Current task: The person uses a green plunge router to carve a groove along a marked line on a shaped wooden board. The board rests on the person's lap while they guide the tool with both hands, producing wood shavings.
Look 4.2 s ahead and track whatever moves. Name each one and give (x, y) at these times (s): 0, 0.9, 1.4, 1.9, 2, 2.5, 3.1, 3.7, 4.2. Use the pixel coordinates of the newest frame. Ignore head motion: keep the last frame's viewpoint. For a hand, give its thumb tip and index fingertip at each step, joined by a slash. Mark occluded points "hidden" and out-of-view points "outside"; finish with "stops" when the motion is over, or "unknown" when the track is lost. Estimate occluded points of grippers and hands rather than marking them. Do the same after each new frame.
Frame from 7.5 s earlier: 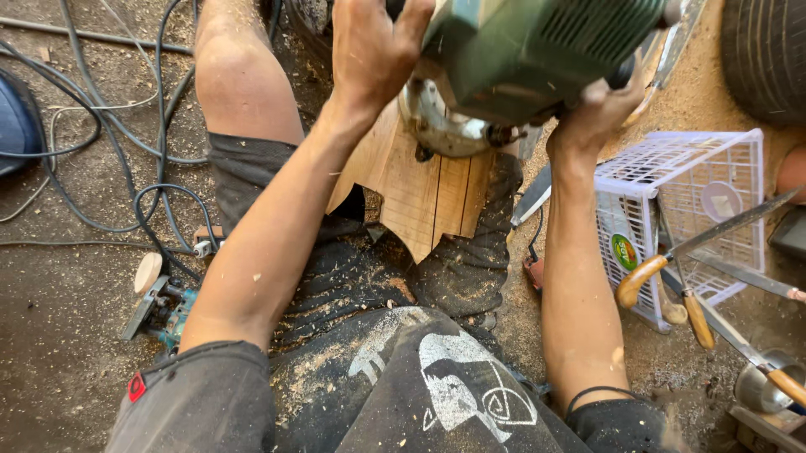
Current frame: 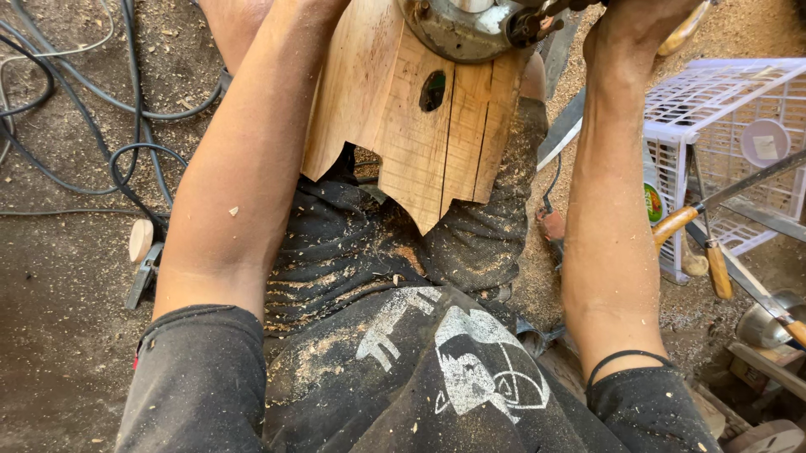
green plunge router: hidden (515, 27) (517, 7) outside outside (555, 14) (557, 54) (561, 63) (558, 75)

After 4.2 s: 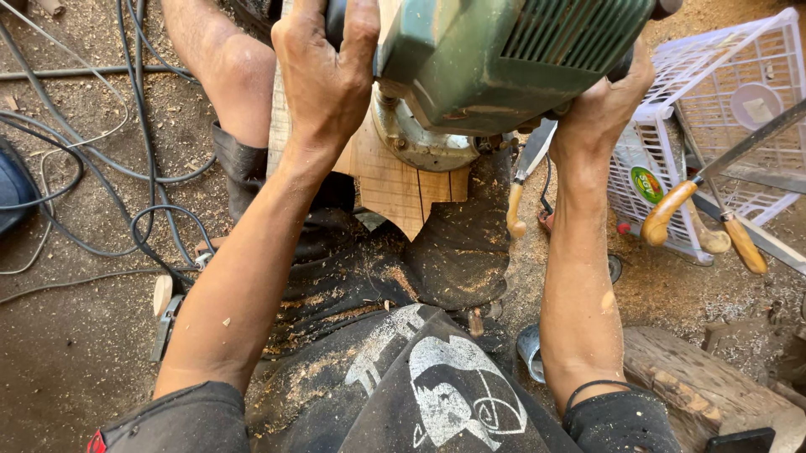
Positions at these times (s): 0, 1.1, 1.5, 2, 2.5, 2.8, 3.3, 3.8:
green plunge router: (485, 73) (490, 92) (488, 92) (490, 95) (493, 105) (494, 109) (493, 118) (493, 128)
left hand: outside/(354, 18) (378, 20)/(351, 54) (374, 24)/(356, 38) (375, 26)/(363, 42) (378, 34)/(366, 47) (380, 43)/(372, 48) (379, 47)/(369, 56) (381, 61)/(376, 60)
right hand: (591, 46)/(577, 53) (596, 62)/(581, 76) (591, 66)/(582, 69) (592, 72)/(583, 81) (594, 85)/(581, 93) (593, 90)/(578, 96) (593, 91)/(584, 99) (594, 103)/(582, 110)

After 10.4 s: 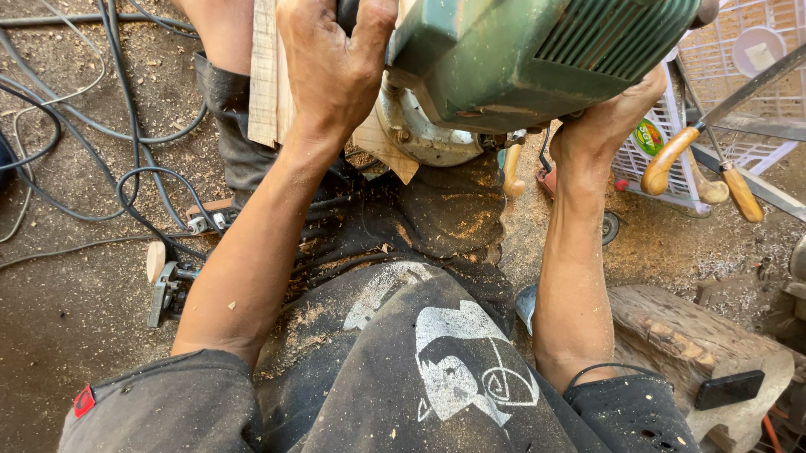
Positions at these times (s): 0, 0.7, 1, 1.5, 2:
green plunge router: (509, 70) (513, 75) (520, 48) (507, 42) (505, 50)
left hand: outside/(356, 19) outside/(362, 22) outside outside outside
right hand: (610, 48)/(590, 73) (617, 59)/(594, 74) (617, 42)/(588, 47) (606, 30)/(591, 37) (610, 31)/(593, 45)

